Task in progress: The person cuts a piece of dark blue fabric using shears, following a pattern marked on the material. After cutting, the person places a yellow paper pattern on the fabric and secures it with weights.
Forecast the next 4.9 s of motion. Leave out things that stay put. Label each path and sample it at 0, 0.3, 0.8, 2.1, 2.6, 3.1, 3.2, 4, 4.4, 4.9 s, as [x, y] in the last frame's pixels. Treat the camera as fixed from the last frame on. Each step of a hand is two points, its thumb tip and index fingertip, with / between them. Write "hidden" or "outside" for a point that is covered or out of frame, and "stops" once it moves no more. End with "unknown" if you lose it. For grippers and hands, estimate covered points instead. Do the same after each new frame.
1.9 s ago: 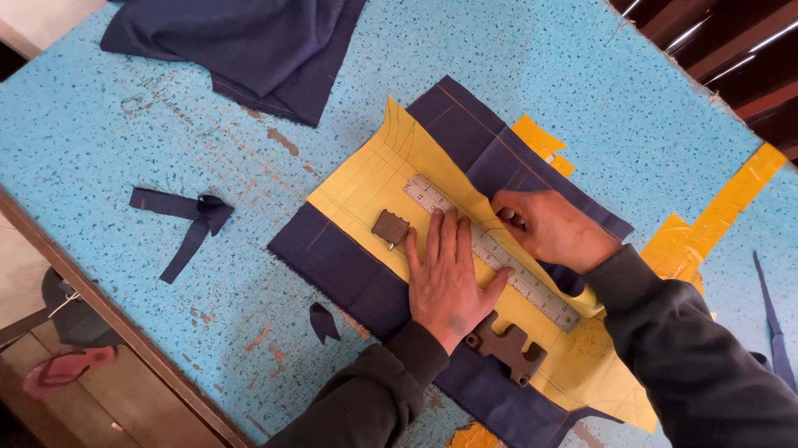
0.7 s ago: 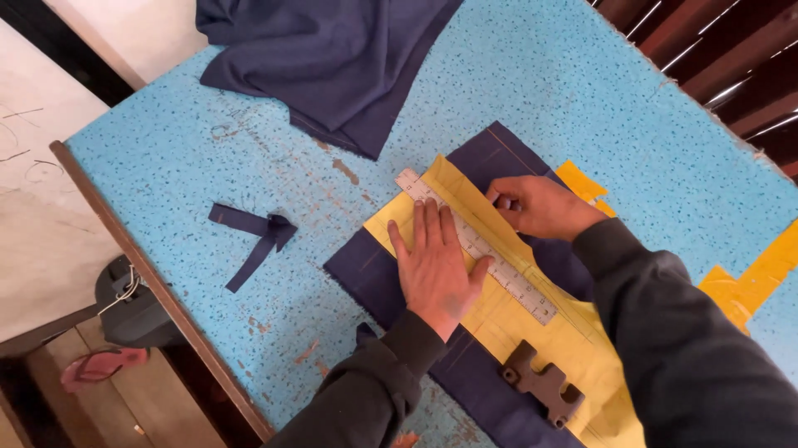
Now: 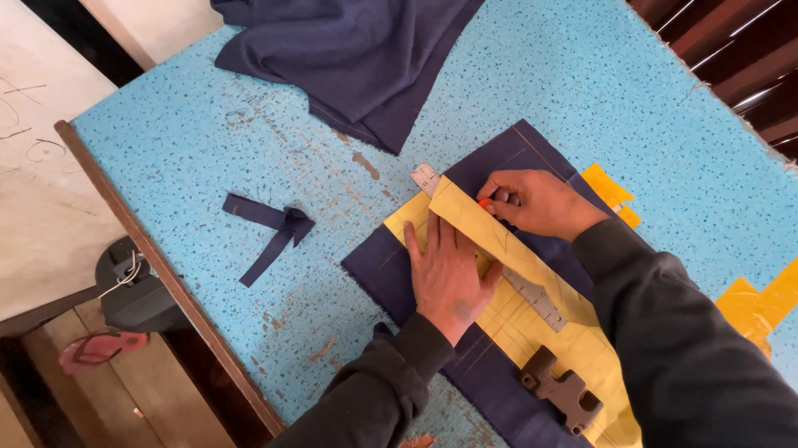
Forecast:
yellow paper pattern: [517, 292] [518, 291] [516, 302] [550, 313] [575, 325] [541, 337] [540, 337] [550, 327] [565, 351] [528, 320]
orange tailor's chalk: [486, 204] [477, 195] [514, 226] [593, 222] [628, 272] [570, 286] [565, 285] [646, 291] [682, 310] hidden
left hand: [500, 265]/[461, 211] [499, 267]/[472, 217] [481, 246]/[464, 219] [468, 221]/[492, 198] [578, 273]/[597, 267] [505, 323]/[542, 314] [505, 325]/[543, 315] [534, 320]/[558, 304] [600, 349]/[612, 341] [560, 379]/[598, 365]
right hand: [492, 206]/[482, 198] [480, 196]/[474, 189] [521, 222]/[513, 212] [603, 226]/[608, 221] [627, 281]/[625, 271] [567, 291]/[572, 287] [565, 291]/[569, 287] [647, 294]/[652, 287] [681, 318]/[679, 309] [611, 339]/[618, 343]

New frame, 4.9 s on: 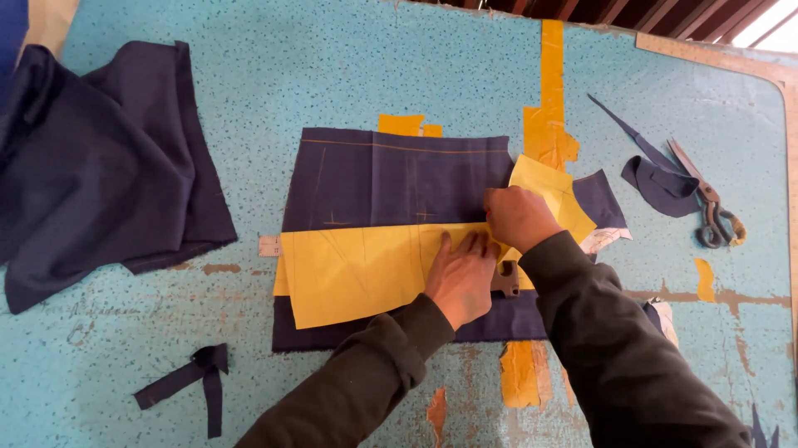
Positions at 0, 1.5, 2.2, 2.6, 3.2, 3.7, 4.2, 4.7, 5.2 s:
yellow paper pattern: [436, 255] [469, 233] [456, 220] [453, 218] [455, 217] [601, 174] [680, 182] stops
short metal ruler: [269, 246] [269, 246] [357, 250] [354, 329] [362, 425] stops
small square metal weight: [347, 266] [347, 266] [347, 266] [347, 266] [355, 272] [331, 340] [319, 408] [312, 407] [312, 407]
large notched metal weight: [504, 280] [483, 277] [448, 393] [458, 388] stops
orange tailor's chalk: hidden hidden [530, 350] [530, 350] [530, 350] [530, 350] [530, 350] [528, 350] [499, 227]
left hand: [476, 280]/[492, 246] [464, 211]/[455, 222] [378, 254]/[374, 241] [360, 326]/[353, 334] [375, 289]/[357, 243] [352, 342]/[343, 325] [354, 400]/[329, 370] [489, 278]/[480, 243] [490, 278]/[485, 246]
right hand: [491, 218]/[498, 215] [490, 311]/[489, 271] [461, 403]/[444, 382] [546, 290]/[552, 302] [546, 243]/[544, 250] [724, 205]/[710, 207] [718, 306]/[709, 307] [529, 363]/[530, 351] [498, 237]/[503, 228]

